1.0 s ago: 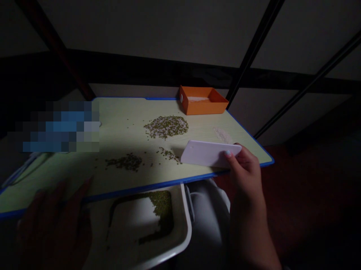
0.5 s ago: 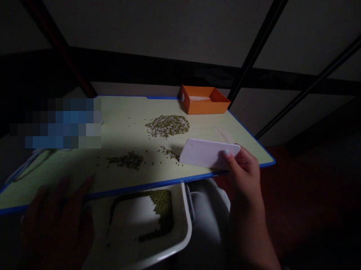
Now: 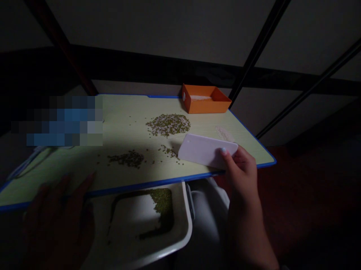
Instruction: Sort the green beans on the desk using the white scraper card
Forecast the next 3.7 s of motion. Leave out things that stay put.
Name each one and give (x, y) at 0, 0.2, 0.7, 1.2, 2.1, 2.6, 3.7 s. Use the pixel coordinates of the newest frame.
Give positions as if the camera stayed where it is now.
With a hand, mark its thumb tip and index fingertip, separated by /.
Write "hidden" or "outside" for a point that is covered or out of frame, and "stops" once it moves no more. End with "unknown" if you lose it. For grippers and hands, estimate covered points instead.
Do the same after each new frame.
white scraper card: (207, 151) (203, 153) (193, 159) (175, 167) (198, 157) (206, 156) (226, 150)
right hand: (219, 150)/(219, 158) (214, 151)/(214, 160) (205, 157)/(208, 170) (188, 173)/(188, 181) (210, 160)/(211, 171) (218, 156)/(215, 165) (242, 153)/(237, 156)

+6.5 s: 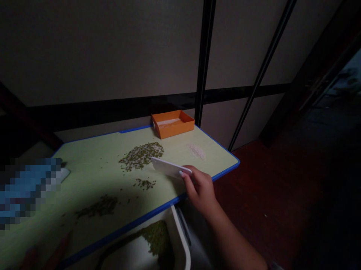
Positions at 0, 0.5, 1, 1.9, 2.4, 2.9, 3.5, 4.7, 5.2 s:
white scraper card: (170, 168) (135, 188) (146, 181) (163, 202) (177, 193) (153, 214) (176, 181) (158, 178) (187, 158)
small cluster of green beans: (145, 184) (145, 184) (145, 184) (131, 197) (133, 198) (130, 198) stops
right hand: (183, 174)/(173, 173) (150, 199)/(135, 192) (158, 193)/(146, 188) (172, 192)/(172, 199) (186, 191)/(183, 192) (176, 223)/(151, 220) (189, 190)/(175, 187) (172, 188)/(162, 180) (194, 171)/(186, 161)

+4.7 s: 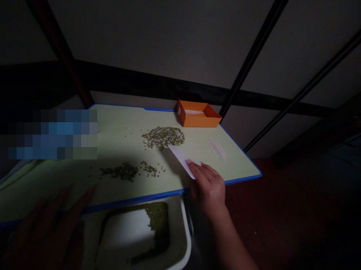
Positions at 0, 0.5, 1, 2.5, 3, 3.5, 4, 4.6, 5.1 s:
white scraper card: (182, 160) (213, 151) (180, 170) (185, 184) (177, 183) (172, 183) (165, 195) (140, 217) (141, 217)
small cluster of green beans: (151, 170) (151, 170) (151, 170) (148, 173) (145, 174) (141, 175) (143, 173) (146, 170) (146, 170)
right hand: (195, 175)/(186, 165) (218, 166)/(211, 154) (193, 185)/(181, 173) (199, 192)/(191, 194) (192, 194)/(184, 197) (187, 192)/(179, 195) (184, 201)/(176, 208) (168, 228)/(147, 224) (168, 230)/(152, 221)

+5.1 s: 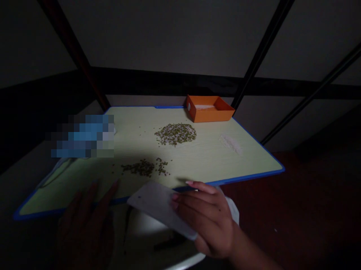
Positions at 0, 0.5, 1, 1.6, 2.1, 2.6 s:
white scraper card: (162, 208) (217, 168) (218, 167) (189, 166) (182, 195) (190, 188)
right hand: (189, 221)/(172, 212) (228, 182)/(221, 177) (231, 175)/(225, 174) (204, 175)/(194, 171) (203, 219)/(188, 202) (209, 209)/(196, 193)

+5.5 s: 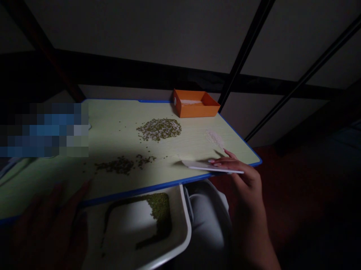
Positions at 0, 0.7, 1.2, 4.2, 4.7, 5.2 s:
white scraper card: (211, 167) (220, 173) (221, 159) (174, 174) (204, 146) (199, 149)
right hand: (223, 169)/(216, 171) (229, 175)/(221, 176) (235, 165)/(230, 163) (187, 194)/(177, 178) (214, 161)/(204, 148) (210, 161)/(200, 154)

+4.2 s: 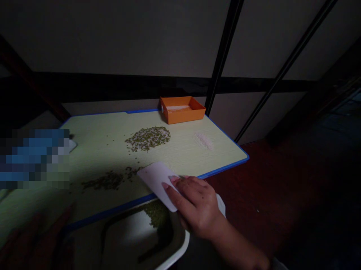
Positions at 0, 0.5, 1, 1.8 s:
white scraper card: (161, 184) (191, 151) (185, 155) (176, 174)
right hand: (175, 202)/(165, 187) (202, 164)/(192, 153) (197, 165)/(186, 160) (187, 176)/(178, 179)

